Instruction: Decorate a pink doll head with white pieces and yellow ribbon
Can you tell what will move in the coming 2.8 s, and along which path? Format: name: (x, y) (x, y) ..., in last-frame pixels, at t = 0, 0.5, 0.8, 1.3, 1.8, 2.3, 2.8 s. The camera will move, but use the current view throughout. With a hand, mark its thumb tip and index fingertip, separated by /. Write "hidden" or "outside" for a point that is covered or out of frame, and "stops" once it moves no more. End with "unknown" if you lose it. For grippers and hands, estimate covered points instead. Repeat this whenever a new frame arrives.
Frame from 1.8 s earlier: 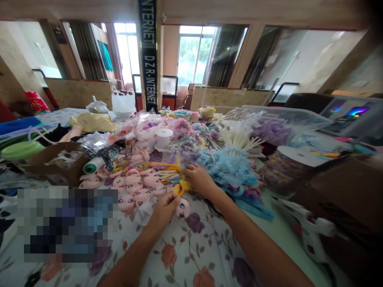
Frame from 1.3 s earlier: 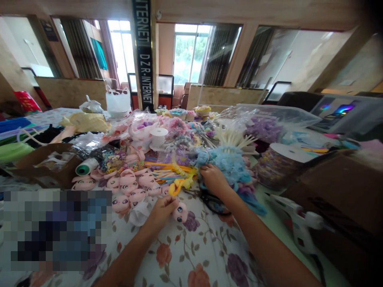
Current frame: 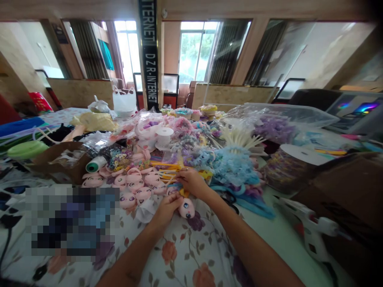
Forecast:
pink doll head: (187, 209) (184, 206) (188, 212) (181, 218) (181, 221) (184, 219) (181, 205)
thin white strip: hidden hidden (187, 157) (188, 174) (170, 167) hidden hidden
left hand: (185, 197)/(183, 202) (183, 194)/(180, 200) (188, 198)/(183, 206) (185, 202)/(186, 202) (185, 206)/(187, 205) (188, 204)/(188, 204) (185, 197)/(181, 195)
right hand: (178, 177)/(174, 179) (174, 175)/(172, 177) (186, 157)/(187, 159) (187, 173)/(189, 172) (174, 169)/(169, 168) (169, 178)/(167, 179) (202, 173)/(202, 177)

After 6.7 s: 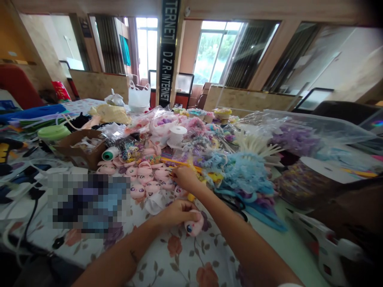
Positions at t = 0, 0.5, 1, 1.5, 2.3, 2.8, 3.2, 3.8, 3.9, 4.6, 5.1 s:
pink doll head: (194, 223) (194, 218) (194, 209) (190, 197) (208, 210) (208, 206) (208, 204) (205, 201) (206, 201) (201, 197) (204, 200)
thin white strip: hidden hidden (193, 155) (203, 198) (213, 206) (211, 205) (212, 205) (213, 207) (213, 207) (205, 210) (211, 209)
left hand: (202, 215)/(199, 220) (200, 211)/(197, 215) (196, 202)/(195, 204) (194, 194)/(192, 193) (212, 207)/(208, 205) (212, 208)/(208, 208) (211, 209)/(208, 210) (210, 212)/(216, 211) (210, 213)/(217, 212) (206, 208)/(210, 206) (209, 213)/(216, 211)
right hand: (173, 176)/(174, 177) (183, 170)/(182, 171) (190, 159)/(190, 161) (209, 202)/(202, 201) (216, 208)/(212, 209) stops

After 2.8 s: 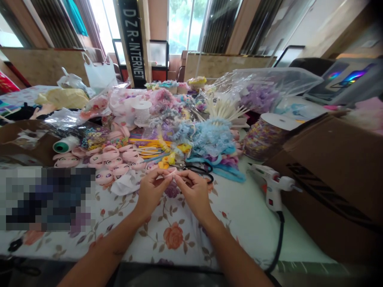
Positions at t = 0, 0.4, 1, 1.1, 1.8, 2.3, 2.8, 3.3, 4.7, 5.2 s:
pink doll head: (169, 175) (169, 173) (165, 170) (165, 170) (161, 168) (163, 170) (164, 170) (163, 169) (162, 170) (158, 169)
thin white strip: (172, 173) (172, 173) (172, 174) (172, 175) (164, 178) (171, 177) (172, 176) (167, 178) stops

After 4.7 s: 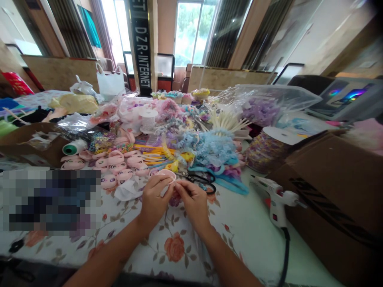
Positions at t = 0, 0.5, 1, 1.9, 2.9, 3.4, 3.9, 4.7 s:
thin white strip: (171, 183) (171, 184) (176, 184) (183, 198) (173, 185) (172, 183) (175, 184) (171, 185)
left hand: (170, 184)/(175, 181) (170, 183)/(175, 181) (174, 186)/(177, 186) (176, 189)/(181, 191) (169, 182)/(172, 185) (173, 185)/(176, 183) stops
right hand: (177, 184)/(173, 183) (178, 185)/(174, 185) (179, 185)/(177, 187) (180, 183)/(179, 189) (176, 186)/(174, 189) (178, 183)/(177, 186) (178, 184)/(177, 186) (176, 183)/(175, 188)

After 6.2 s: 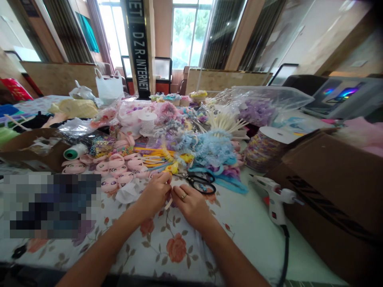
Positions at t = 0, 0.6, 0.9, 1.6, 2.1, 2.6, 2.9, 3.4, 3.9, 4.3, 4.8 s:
pink doll head: (164, 180) (161, 181) (164, 183) (163, 174) (161, 173) (161, 176) (160, 173) (164, 178) (162, 176) (164, 181) (162, 177)
thin white strip: (169, 202) (166, 197) (179, 179) (171, 182) (173, 194) (170, 186) (170, 183) (183, 196) (177, 191) (172, 188) (169, 182)
left hand: (171, 187)/(170, 196) (170, 189)/(168, 197) (172, 188)/(172, 194) (167, 184)/(170, 189) (165, 182)/(168, 186) (166, 191)/(172, 190) (165, 183)/(168, 187) (168, 192)/(173, 191) (168, 183)/(171, 188) (170, 191)/(173, 191) (169, 183)/(171, 188)
right hand: (174, 195)/(171, 195) (172, 194)/(170, 194) (171, 185)/(172, 192) (173, 187)/(171, 191) (174, 184)/(170, 185) (171, 184)/(175, 194) (174, 190)/(168, 189) (172, 186)/(175, 195) (176, 189)/(170, 192) (173, 186)/(177, 195) (175, 188)/(170, 188)

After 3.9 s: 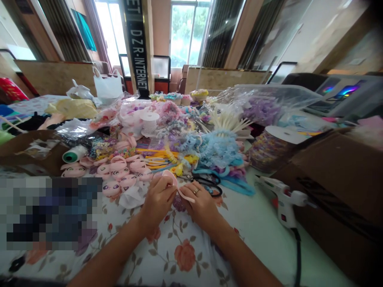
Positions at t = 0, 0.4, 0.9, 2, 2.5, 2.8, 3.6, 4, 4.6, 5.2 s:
pink doll head: (168, 179) (170, 185) (168, 180) (168, 174) (159, 170) (176, 181) (158, 170) (175, 184) (180, 189) (186, 183)
thin white strip: (184, 195) (180, 193) (175, 186) (177, 188) (180, 187) (187, 203) (174, 184) (187, 182) (171, 188) (168, 194)
left hand: (175, 187)/(178, 193) (177, 196)/(181, 195) (175, 188)/(177, 192) (170, 185)/(176, 185) (164, 177)/(167, 177) (174, 191)/(181, 191) (164, 177)/(166, 178) (177, 186)/(176, 185) (168, 181)/(173, 186) (181, 195)/(185, 190)
right hand: (183, 193)/(177, 197) (180, 190)/(184, 200) (183, 193)/(176, 192) (179, 190)/(181, 200) (201, 212)/(198, 216) (185, 193)/(184, 200) (179, 192)/(181, 198) (193, 184)/(191, 176) (183, 194)/(184, 193) (187, 191)/(186, 184)

